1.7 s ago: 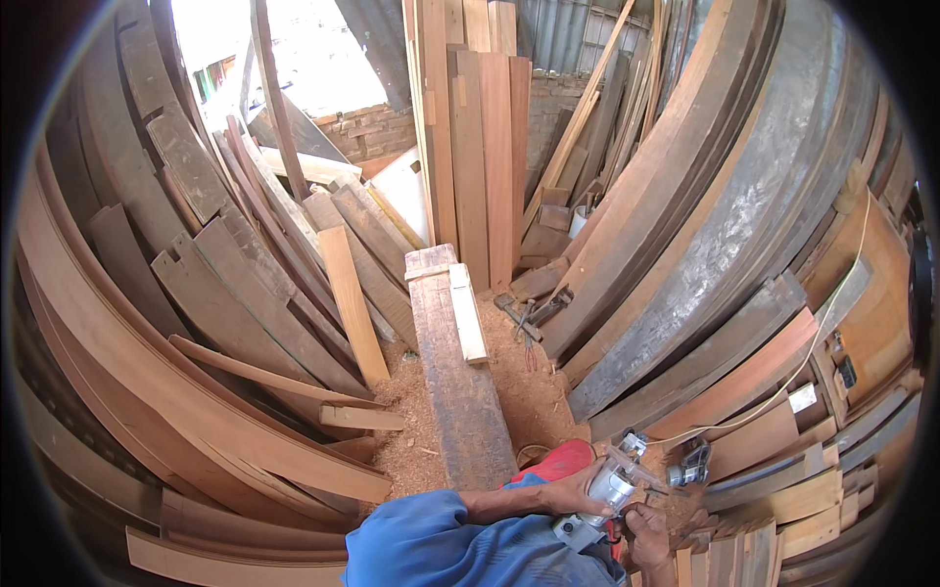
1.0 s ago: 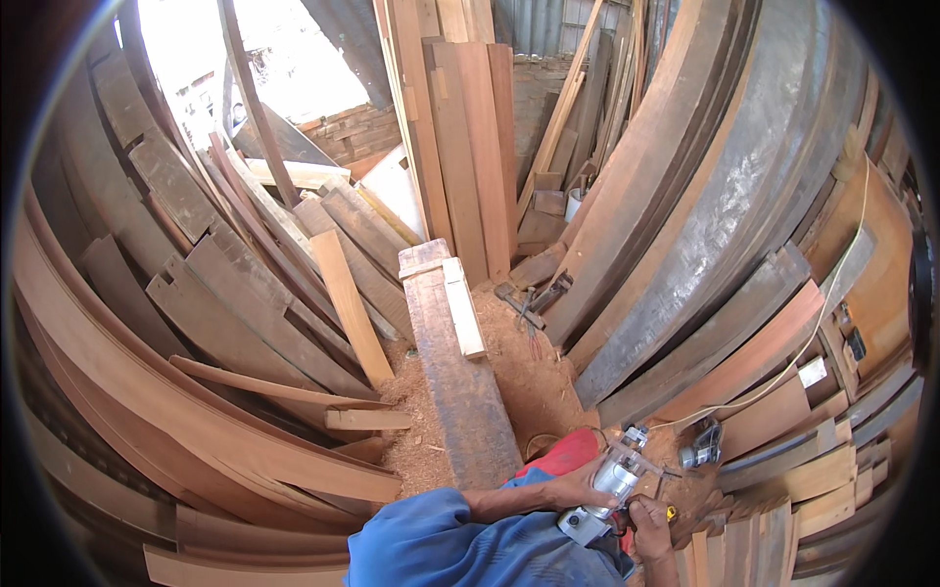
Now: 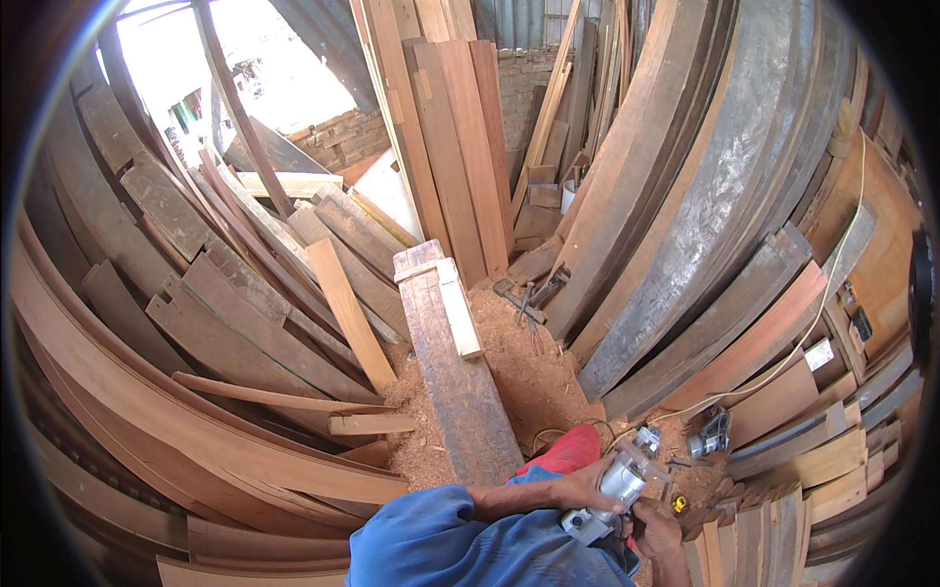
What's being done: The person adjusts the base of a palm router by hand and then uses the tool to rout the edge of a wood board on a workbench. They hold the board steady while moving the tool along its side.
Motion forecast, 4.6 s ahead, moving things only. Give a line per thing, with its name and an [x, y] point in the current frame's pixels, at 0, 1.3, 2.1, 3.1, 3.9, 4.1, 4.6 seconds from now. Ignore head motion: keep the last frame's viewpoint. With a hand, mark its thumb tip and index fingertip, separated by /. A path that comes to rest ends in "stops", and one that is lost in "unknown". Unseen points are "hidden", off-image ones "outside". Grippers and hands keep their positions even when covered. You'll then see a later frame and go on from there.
silver palm router: [615, 490] [597, 485] [603, 484] [605, 486] stops
left hand: [619, 508]/[632, 461] [600, 483]/[611, 471] [607, 485]/[617, 477] [609, 492]/[617, 470] [614, 496]/[625, 469] [614, 496]/[624, 469] [606, 497]/[620, 469]
right hand: [636, 505]/[627, 509] [610, 510]/[622, 495] [616, 508]/[626, 495] [620, 509]/[626, 503] stops

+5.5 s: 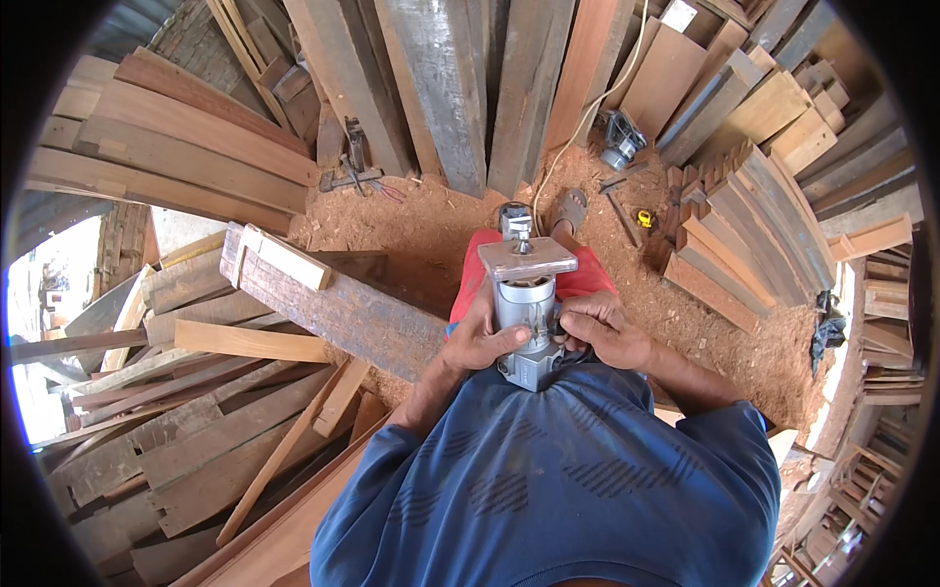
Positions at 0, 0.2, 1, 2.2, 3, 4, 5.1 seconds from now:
right hand: [563, 316]/[565, 341] [565, 314]/[569, 340] [567, 315]/[565, 337] [559, 328]/[561, 307] [559, 327]/[562, 308] [563, 325]/[565, 317] [566, 319]/[570, 323]

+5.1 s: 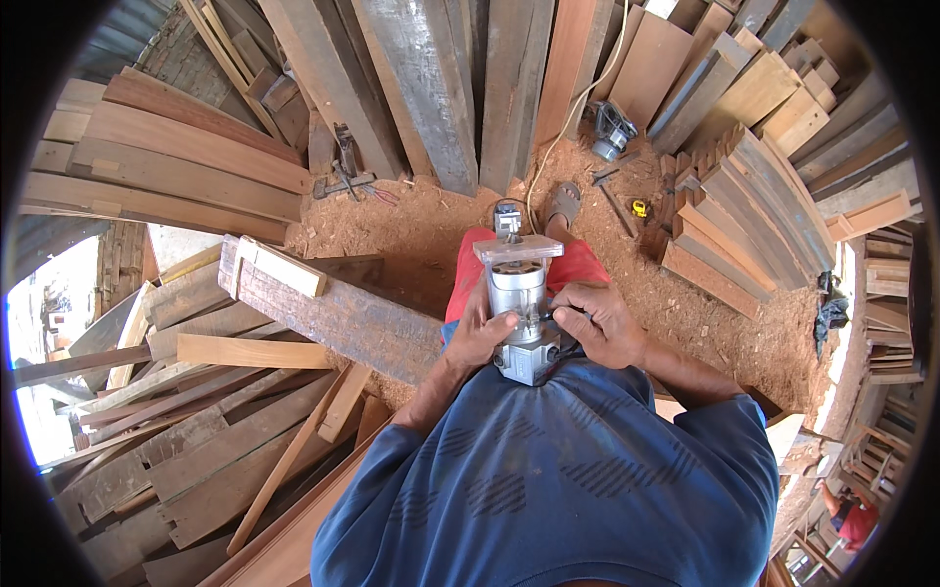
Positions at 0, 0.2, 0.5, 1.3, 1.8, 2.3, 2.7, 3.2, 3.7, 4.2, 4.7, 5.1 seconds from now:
left hand: [518, 315]/[523, 263] [520, 315]/[521, 265] [522, 317]/[522, 263] [520, 315]/[521, 265] [527, 319]/[522, 265] [528, 315]/[524, 264] [513, 299]/[522, 267] [530, 319]/[522, 263] [512, 311]/[525, 261] [520, 295]/[524, 269] stops
right hand: [557, 314]/[562, 318] [558, 312]/[565, 324] [558, 310]/[566, 327] [558, 306]/[563, 326] [557, 310]/[560, 333] [556, 306]/[558, 330] [557, 309]/[560, 299] [556, 309]/[570, 334] [562, 299]/[563, 321] [563, 322]/[560, 296] stops

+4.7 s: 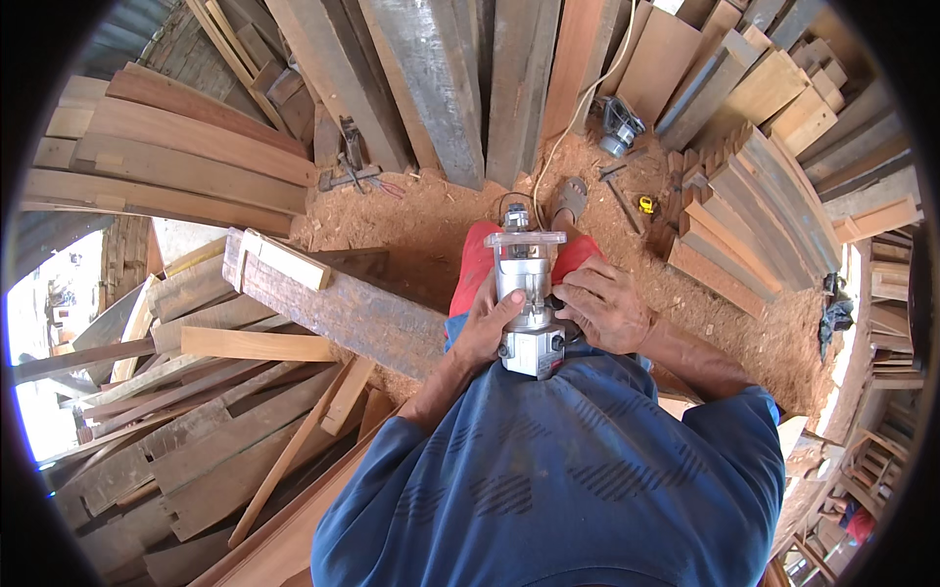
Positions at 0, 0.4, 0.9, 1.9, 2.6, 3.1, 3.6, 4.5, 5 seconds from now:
silver palm router: [526, 298] [527, 297] [528, 299] [494, 229] [497, 178] [556, 73] [542, 59] [392, 139] [352, 163]
left hand: [522, 291]/[530, 266] [525, 292]/[531, 265] [525, 293]/[531, 264] [471, 219]/[489, 205] [454, 166]/[493, 150] [518, 67]/[552, 63] [495, 48]/[525, 40] [400, 140]/[350, 141] [340, 142]/[333, 144]
right hand: [563, 317]/[562, 295] [562, 317]/[564, 295] [561, 317]/[565, 296] [563, 316]/[564, 293] [518, 238]/[518, 181] [583, 132]/[602, 91] [562, 81]/[567, 65] [393, 146]/[393, 145] [375, 171]/[377, 153]

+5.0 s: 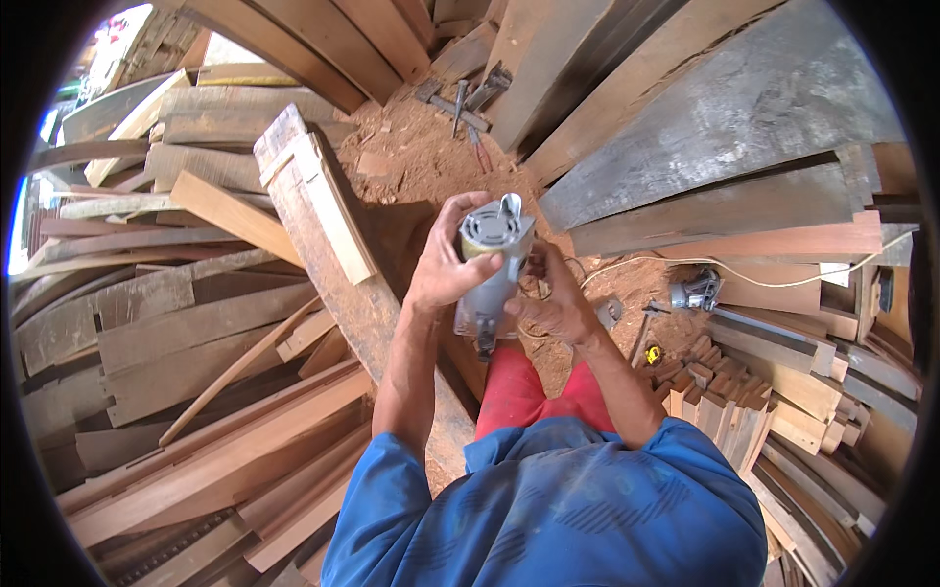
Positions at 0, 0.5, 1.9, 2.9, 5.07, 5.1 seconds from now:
silver palm router: [492, 264] [479, 237] [513, 235] [503, 175] [391, 193] [389, 196]
left hand: [504, 264]/[487, 199] [470, 248]/[473, 169] [444, 143]/[497, 185] [472, 346]/[445, 302] [284, 206]/[281, 203] [295, 217]/[292, 217]
right hand: [508, 308]/[520, 247] [472, 302]/[474, 222] [522, 251]/[495, 225] [456, 206]/[498, 127] [373, 230]/[373, 192] [372, 232]/[372, 193]

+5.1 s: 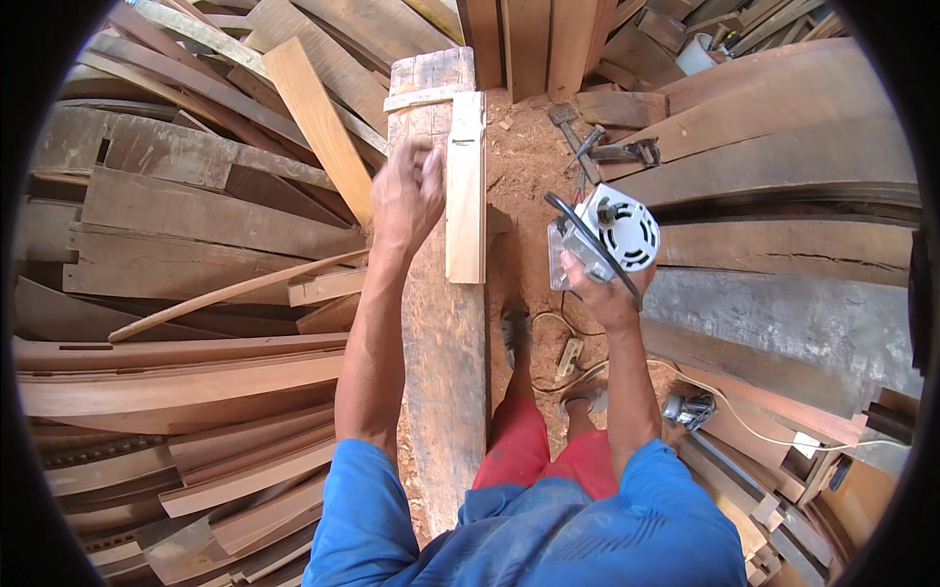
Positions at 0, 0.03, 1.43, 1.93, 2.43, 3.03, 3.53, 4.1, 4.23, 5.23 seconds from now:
silver palm router: [608, 238] [602, 239] [518, 294] [524, 240] [509, 268] [523, 248] [497, 292] [505, 207] [498, 185] [499, 177]
left hand: [447, 157]/[437, 150] [438, 174]/[425, 170] [460, 220]/[451, 200] [460, 219]/[455, 201] [459, 188]/[455, 183] [458, 187]/[453, 175] [459, 185]/[455, 182] [455, 188]/[458, 191] stops
right hand: [563, 260]/[586, 222] [560, 260]/[583, 222] [482, 308]/[514, 258] [498, 246]/[507, 224] [496, 265]/[495, 243] [480, 266]/[492, 233] [492, 278]/[501, 253] [474, 230]/[496, 198] [464, 217]/[496, 176] [457, 214]/[497, 165]

